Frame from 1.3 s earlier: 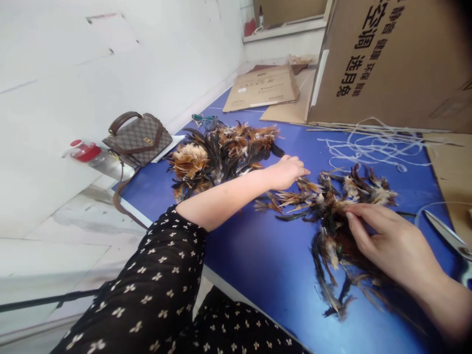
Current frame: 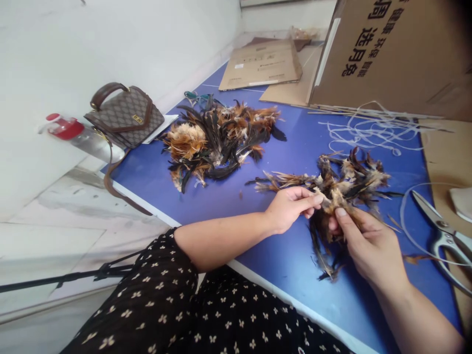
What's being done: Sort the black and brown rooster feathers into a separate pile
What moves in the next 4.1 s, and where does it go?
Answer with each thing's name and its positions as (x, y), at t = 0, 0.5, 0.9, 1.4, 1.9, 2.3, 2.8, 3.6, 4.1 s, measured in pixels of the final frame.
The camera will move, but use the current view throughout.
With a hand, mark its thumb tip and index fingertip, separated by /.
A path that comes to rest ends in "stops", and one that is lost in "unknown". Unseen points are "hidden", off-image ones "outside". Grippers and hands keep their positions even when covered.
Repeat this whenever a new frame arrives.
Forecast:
tan and brown feather bunch: (330, 202) (322, 200) (317, 198) (321, 199) (315, 198) (324, 212) (328, 209) (325, 211) (325, 213)
left hand: (327, 198)/(314, 203) (317, 187)/(311, 193) (319, 188)/(315, 195) (321, 191)/(318, 197) (314, 184)/(310, 191) (332, 207)/(322, 213) (327, 202)/(322, 210) (329, 203)/(331, 207) (334, 210)/(330, 214)
right hand: (335, 210)/(331, 225) (352, 204)/(348, 209) unknown

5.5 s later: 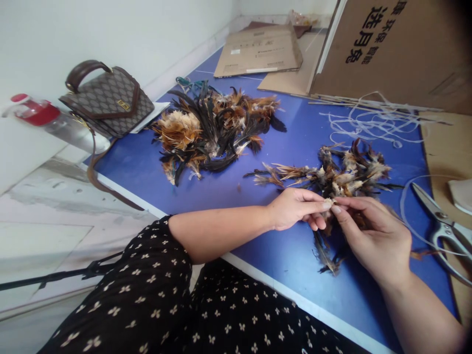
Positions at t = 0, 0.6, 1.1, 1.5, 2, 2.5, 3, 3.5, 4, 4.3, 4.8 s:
tan and brown feather bunch: (330, 206) (329, 206) (330, 211) (335, 216) (339, 221) (335, 201) (331, 187) (334, 212) (329, 196) (331, 204) (270, 130)
long reddish-brown feather tuft: (291, 172) (291, 172) (291, 172) (291, 172) (288, 172) (360, 149) (352, 199) hidden hidden hidden hidden
left hand: (339, 207)/(330, 211) (342, 209)/(330, 216) (345, 213)/(330, 220) (348, 217)/(332, 224) (346, 224)/(332, 228) (332, 190)/(332, 199) (328, 185)/(325, 189) (339, 214)/(335, 218) (332, 193)/(325, 200) (344, 208)/(330, 213) (264, 101)/(244, 128)
right hand: (335, 207)/(336, 201) (336, 210)/(332, 198) (337, 211)/(332, 201) (339, 210)/(334, 214) (293, 176)/(291, 167) (350, 158)/(356, 154) (339, 208)/(337, 197) (338, 202)/(329, 200) (335, 201)/(328, 187) (328, 209)/(329, 179) (352, 204)/(349, 181)

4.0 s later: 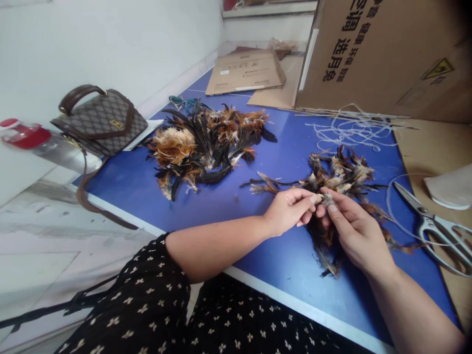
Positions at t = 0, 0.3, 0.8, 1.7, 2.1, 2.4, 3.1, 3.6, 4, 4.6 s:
tan and brown feather bunch: (322, 200) (324, 207) (260, 143) (230, 144) (220, 144) stops
mixed brown and black feather bunch: hidden hidden (339, 192) (358, 200) (321, 192) (307, 192) (319, 201) (313, 197) (317, 206) (318, 204)
left hand: (324, 196)/(318, 204) (335, 210)/(324, 216) (255, 119)/(238, 142) (256, 115)/(250, 124) (333, 193)/(319, 197) (314, 192)/(309, 195) (321, 200)/(314, 207) (309, 186)/(305, 193) (320, 202)/(309, 211) (320, 199)/(310, 203)
right hand: (327, 204)/(319, 191) (321, 212)/(320, 184) (342, 206)/(338, 185) (363, 198)/(364, 181) (330, 203)/(332, 203) (339, 201)/(336, 202) (330, 206)/(324, 212) (341, 197)/(337, 200) (318, 212)/(316, 213) (324, 205)/(325, 205)

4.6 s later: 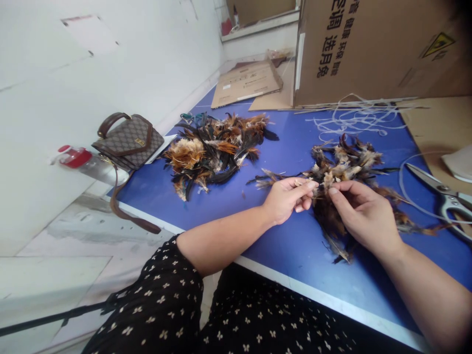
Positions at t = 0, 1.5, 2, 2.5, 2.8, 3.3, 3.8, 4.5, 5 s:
mixed brown and black feather bunch: (322, 189) (321, 197) (317, 201) (325, 210) (322, 204) (314, 192) (322, 205) stops
left hand: (321, 182)/(314, 190) (330, 196)/(322, 203) (328, 195)/(319, 204) (329, 194)/(324, 199) (323, 187)/(322, 192) (305, 173)/(307, 178) (328, 195)/(320, 202) stops
right hand: (327, 189)/(330, 191) (327, 196)/(318, 185) (323, 201)/(311, 194) (364, 173)/(355, 166) (363, 173)/(357, 170) (356, 177)/(355, 176) (320, 201)/(323, 204) (327, 195)/(325, 194) (330, 200)/(318, 194)

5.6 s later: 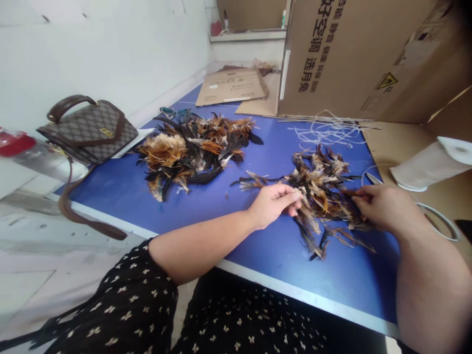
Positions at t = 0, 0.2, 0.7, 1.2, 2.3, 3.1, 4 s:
mixed brown and black feather bunch: (307, 208) (304, 207) (303, 207) (304, 206) (293, 197) (298, 202) (294, 209)
left hand: (304, 194)/(298, 200) (304, 193)/(298, 201) (303, 192)/(299, 198) (303, 193)/(298, 199) (297, 184)/(298, 190) (305, 195)/(300, 201) (311, 202)/(301, 205)
right hand: (355, 199)/(352, 199) (353, 182)/(356, 181) (332, 181)/(336, 171) (354, 203)/(355, 205) (300, 213)/(292, 211) (305, 202)/(304, 196) (308, 206)/(297, 198)

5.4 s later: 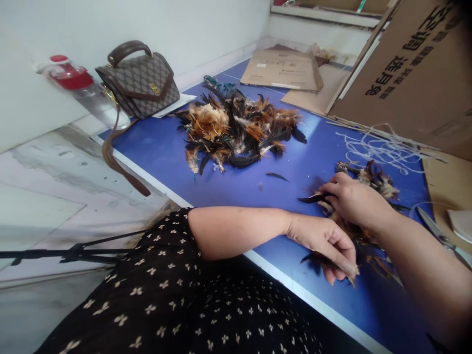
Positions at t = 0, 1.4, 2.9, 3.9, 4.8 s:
mixed brown and black feather bunch: (330, 265) (332, 204) (340, 219) stops
left hand: (354, 289)/(353, 275) (351, 192)/(334, 196) (367, 213)/(347, 213) (358, 206)/(343, 206) (359, 207)/(341, 208)
right hand: (326, 192)/(319, 193) (389, 213)/(391, 205) (365, 218)/(360, 219) (362, 222)/(351, 215) (358, 223)/(358, 211)

